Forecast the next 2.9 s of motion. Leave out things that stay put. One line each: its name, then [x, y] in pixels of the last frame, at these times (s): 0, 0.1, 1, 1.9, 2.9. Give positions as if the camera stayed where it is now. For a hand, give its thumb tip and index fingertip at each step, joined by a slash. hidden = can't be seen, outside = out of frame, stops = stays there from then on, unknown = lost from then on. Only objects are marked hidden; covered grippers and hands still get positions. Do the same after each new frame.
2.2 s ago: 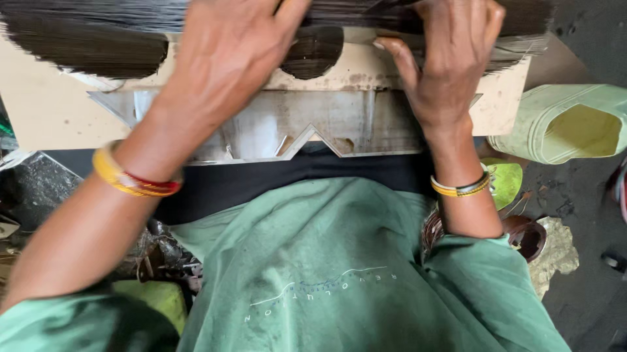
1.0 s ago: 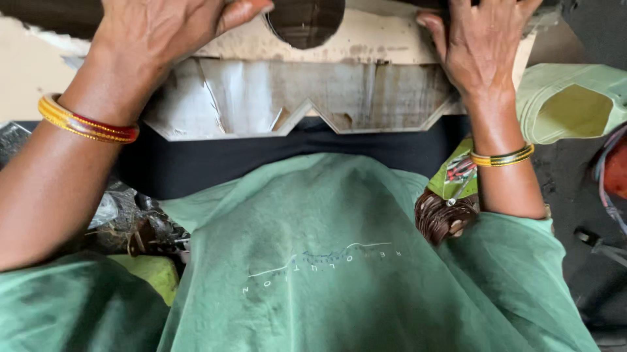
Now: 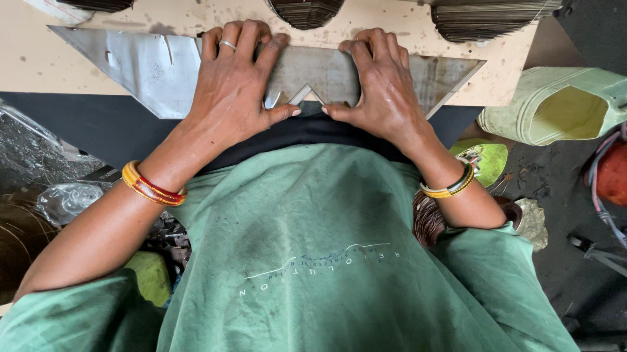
notched steel lamination sheet, stained: [307, 66] [307, 65] [313, 56] [310, 59] [314, 53]
left hand: [295, 113]/[279, 38] [295, 116]/[282, 37] [283, 105]/[273, 35] [299, 105]/[280, 37] [299, 100]/[278, 33]
right hand: [332, 112]/[346, 47] [334, 110]/[346, 48] [329, 108]/[350, 41] [338, 106]/[345, 40] [339, 96]/[346, 35]

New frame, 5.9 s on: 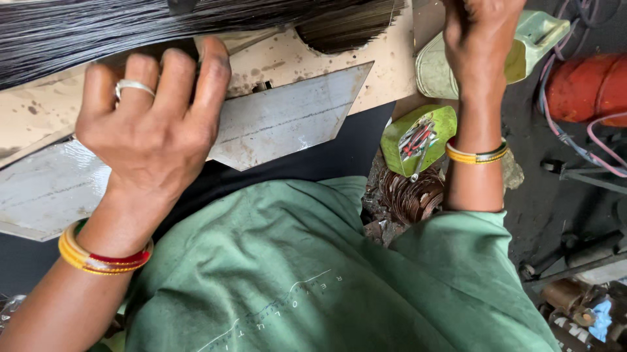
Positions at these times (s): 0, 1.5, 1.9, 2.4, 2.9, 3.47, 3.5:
notched steel lamination sheet, pale with a line: [227, 122] [227, 122] [227, 122] [227, 122] [213, 121] [215, 105] [215, 105]
left hand: [174, 71]/[181, 49] [54, 72]/[1, 26] [64, 85]/outside [41, 96]/outside [191, 171]/[150, 108] [199, 172]/[142, 110] [198, 172]/[141, 111]

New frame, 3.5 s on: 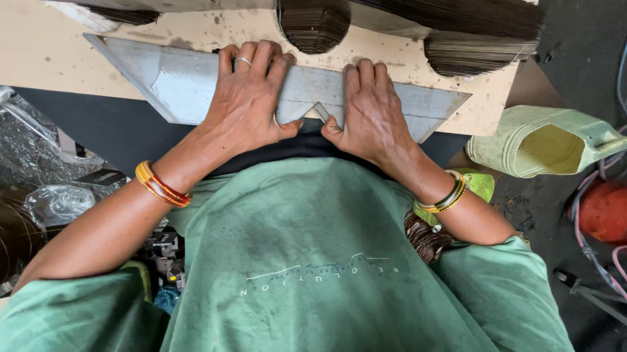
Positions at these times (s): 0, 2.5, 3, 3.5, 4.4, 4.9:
notched steel lamination sheet, pale with a line: [316, 85] [322, 14] [321, 14] [320, 1] hidden hidden
right hand: [329, 118]/[352, 76] [358, 36]/[380, 26] [401, 30]/[417, 14] [404, 19]/[426, 13] [411, 39]/outside [425, 53]/outside

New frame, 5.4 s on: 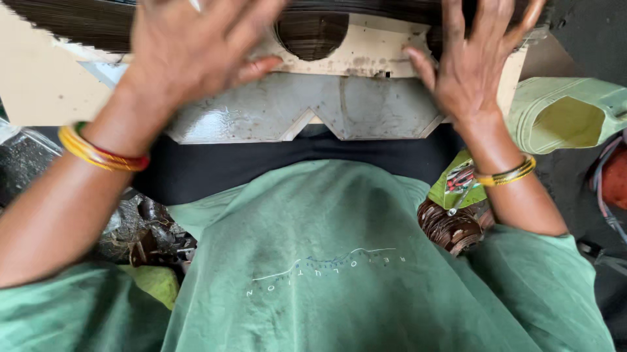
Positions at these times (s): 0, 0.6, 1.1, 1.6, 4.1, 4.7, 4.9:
notched steel lamination sheet, oily grey: [310, 92] [312, 90] [314, 90] [314, 86] [374, 19] [337, 14] [333, 13]
left hand: [261, 61]/outside [298, 134]/[285, 65] [298, 136]/[289, 67] [299, 131]/[286, 67] [339, 27]/[356, 17] [292, 7]/[300, 7] [296, 0]/[301, 0]
right hand: [408, 59]/outside [335, 133]/[348, 71] [337, 131]/[349, 71] [337, 130]/[349, 70] [576, 48]/[587, 44] [548, 44]/[553, 16] [550, 41]/[551, 18]

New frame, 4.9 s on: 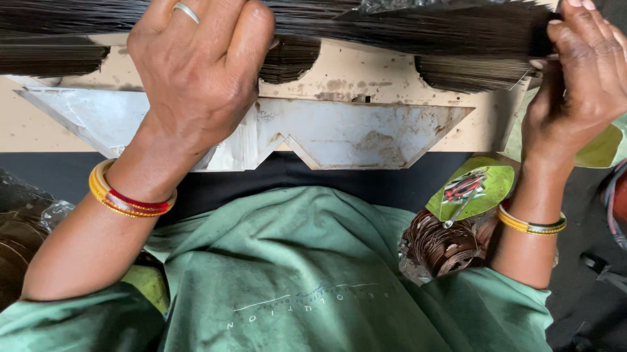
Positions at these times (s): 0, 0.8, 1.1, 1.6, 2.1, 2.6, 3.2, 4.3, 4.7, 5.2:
dark knife with taped handle: [407, 4] [407, 4] [407, 4] [473, 134] [406, 114] [383, 98] [412, 134] [403, 14] stops
notched steel lamination sheet, oily grey: [299, 35] [298, 36] [279, 42] [276, 36] [269, 39] [265, 37] [264, 37] hidden hidden hidden
left hand: [240, 34]/[243, 36] [240, 35]/[260, 6] [219, 35]/[228, 14] [222, 20]/[230, 4] [211, 22]/[225, 18] [216, 21]/[225, 19] [227, 30]/[224, 27] [201, 50]/outside [179, 54]/outside [269, 166]/[258, 93]
right hand: [553, 70]/[554, 45] [554, 50]/[551, 28] [472, 66]/outside [490, 132]/[480, 97] [384, 96]/[400, 94] [374, 84]/[371, 78] [424, 104]/[428, 88] [436, 54]/[393, 47] [393, 56]/[354, 54] [339, 126]/[347, 88]

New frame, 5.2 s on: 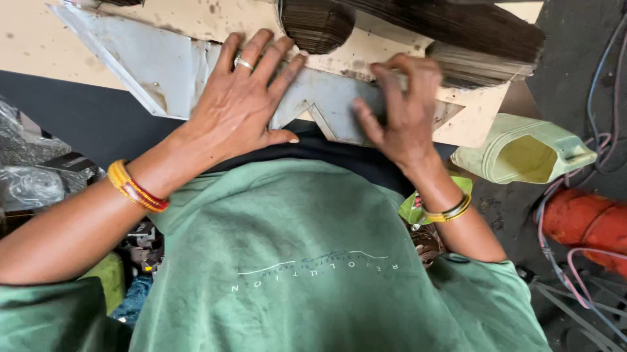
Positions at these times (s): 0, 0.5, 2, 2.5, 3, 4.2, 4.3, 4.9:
notched steel lamination sheet, rust-spotted: [310, 86] [316, 79] [299, 10] [292, 13] [310, 2] [358, 13] [358, 14] hidden
right hand: [358, 103]/[375, 66] [333, 120]/[356, 67] [325, 30]/[346, 36] [317, 32]/[342, 36] [392, 27]/[389, 26] [400, 29]/[413, 34] [398, 24]/[408, 28] [424, 56]/[473, 18]

